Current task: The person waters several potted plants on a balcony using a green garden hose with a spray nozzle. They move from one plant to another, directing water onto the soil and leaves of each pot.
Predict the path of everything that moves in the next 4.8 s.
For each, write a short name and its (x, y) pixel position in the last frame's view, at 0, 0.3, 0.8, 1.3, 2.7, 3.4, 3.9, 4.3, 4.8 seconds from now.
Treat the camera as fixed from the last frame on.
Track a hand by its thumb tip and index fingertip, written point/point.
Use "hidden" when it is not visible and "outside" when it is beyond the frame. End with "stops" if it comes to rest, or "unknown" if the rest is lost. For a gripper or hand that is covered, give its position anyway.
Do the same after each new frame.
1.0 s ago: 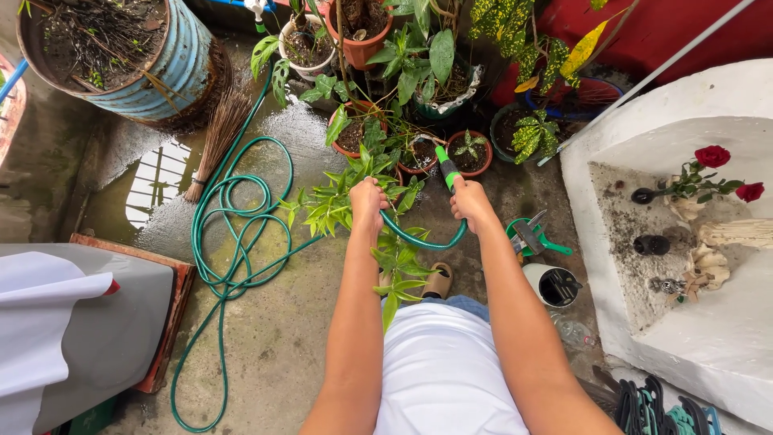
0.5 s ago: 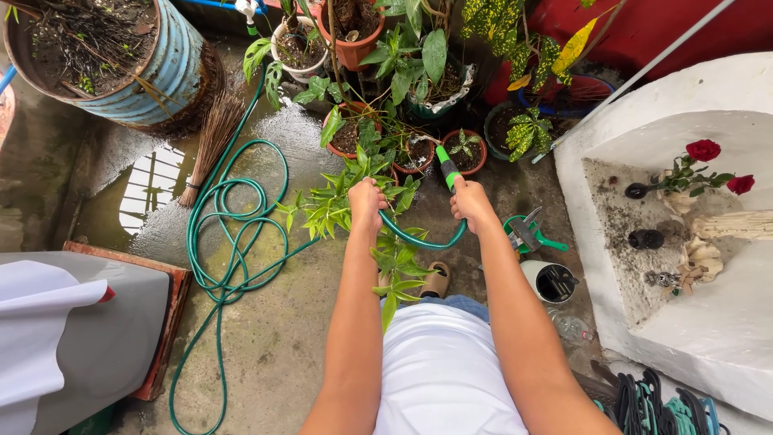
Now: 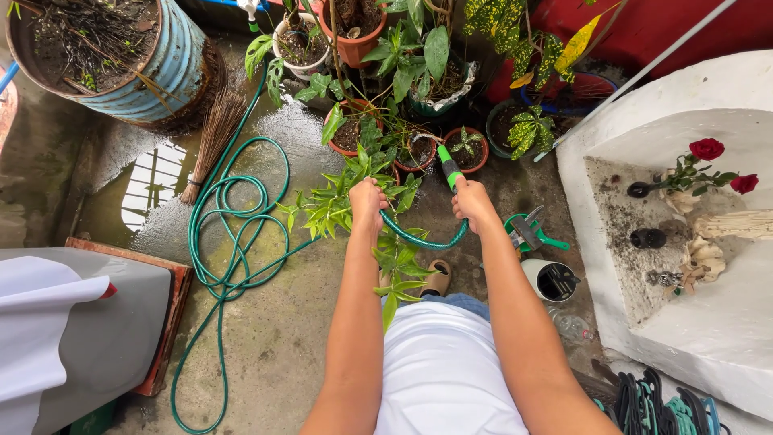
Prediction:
green garden hose with spray nozzle: (429, 247) (428, 246) (426, 246) (428, 243) (428, 245) (427, 247) (426, 247) (423, 247) (404, 263)
left hand: (371, 181)/(377, 182) (369, 182)/(376, 183) (366, 183)/(373, 183) (368, 181)/(374, 181) (370, 183)/(376, 183) (369, 185)/(374, 185) (369, 186)/(374, 186) (362, 187)/(370, 187) (341, 198)/(350, 198)
right hand: (461, 176)/(454, 189) (459, 176)/(454, 188) (456, 177)/(449, 189) (460, 174)/(455, 186) (462, 175)/(457, 187) (460, 178)/(454, 191) (461, 179)/(453, 192) (455, 180)/(450, 192) (436, 194)/(429, 206)

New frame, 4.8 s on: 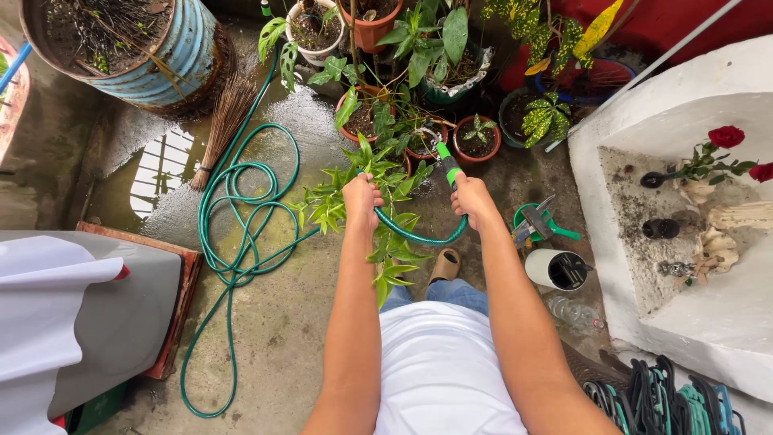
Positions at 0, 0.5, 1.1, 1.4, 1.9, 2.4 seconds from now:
green garden hose with spray nozzle: (426, 242) (410, 265) (418, 303) (426, 307) (418, 294) (406, 293)
left hand: (364, 176)/(372, 176) (334, 208)/(347, 205) (337, 268)/(348, 264) (344, 271)/(356, 267) (346, 245)/(358, 243) (345, 227)/(352, 235)
right hand: (461, 172)/(453, 186) (438, 198)/(432, 211) (444, 231)/(437, 240) (447, 233)/(441, 242) (438, 222)/(434, 231) (421, 227)/(416, 238)

